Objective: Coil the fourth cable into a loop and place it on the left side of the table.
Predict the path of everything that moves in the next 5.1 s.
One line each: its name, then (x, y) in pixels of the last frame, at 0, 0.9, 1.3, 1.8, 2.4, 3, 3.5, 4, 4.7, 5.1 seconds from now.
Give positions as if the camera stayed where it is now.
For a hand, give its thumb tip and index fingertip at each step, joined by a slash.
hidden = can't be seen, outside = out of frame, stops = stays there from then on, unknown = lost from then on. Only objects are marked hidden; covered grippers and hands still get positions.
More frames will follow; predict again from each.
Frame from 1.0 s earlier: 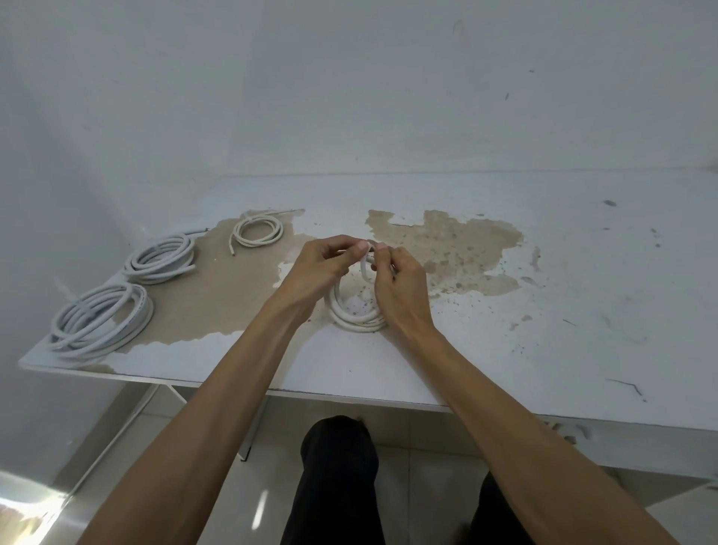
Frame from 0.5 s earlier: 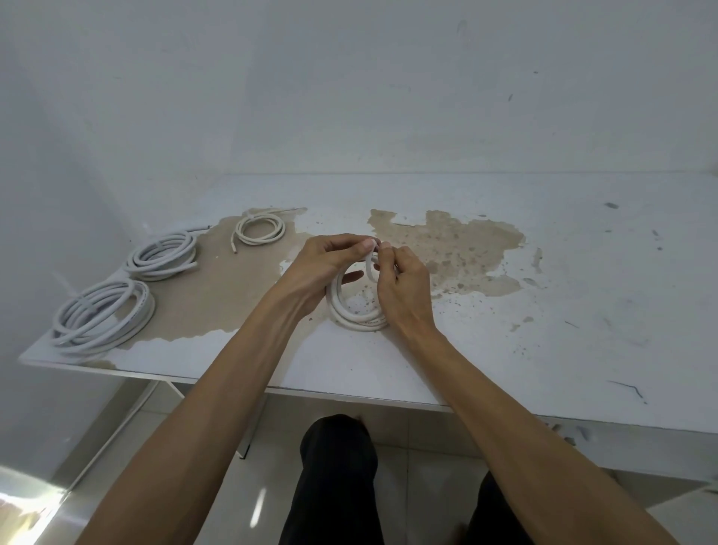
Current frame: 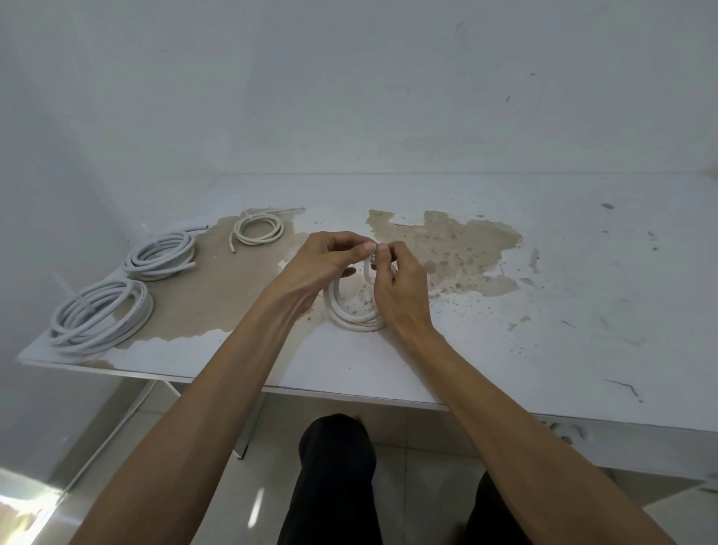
coiled white cable with tie: (359, 291) (360, 292) (358, 291) (356, 291) (352, 294) (350, 300) (353, 279) (343, 275) (334, 266) (303, 271)
left hand: (372, 244)/(378, 248) (364, 236)/(363, 234) (370, 232)/(367, 232) (368, 231)/(370, 233) (362, 211)/(362, 217) (311, 72)/(313, 81) (362, 199)/(356, 192) (343, 195)/(347, 201) (322, 185)/(328, 189) (287, 191)/(294, 192)
right hand: (382, 245)/(372, 255) (388, 244)/(370, 270) (379, 239)/(367, 267) (368, 241)/(360, 236) (360, 245)/(352, 245) (350, 254)/(341, 259) (356, 232)/(347, 238) (348, 227)/(337, 232) (329, 219)/(328, 226) (299, 228)/(302, 238)

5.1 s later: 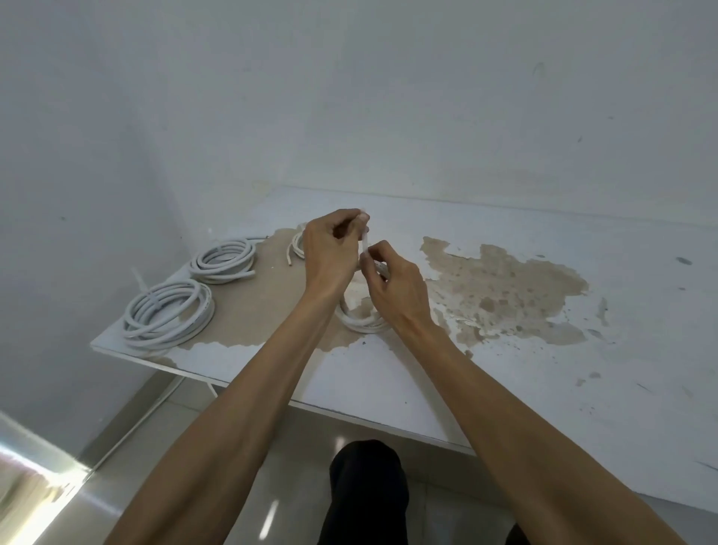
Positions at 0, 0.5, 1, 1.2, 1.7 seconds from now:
coiled white cable with tie: (366, 297) (340, 295) (322, 294) (301, 290) (293, 289)
left hand: (361, 217)/(367, 218) (320, 222)/(325, 223) (289, 232)/(296, 235) (264, 235)/(270, 240) (255, 244)/(244, 243)
right hand: (366, 253)/(367, 263) (314, 269)/(335, 264) (305, 261)/(312, 274) (287, 261)/(293, 268) (294, 244)/(300, 253)

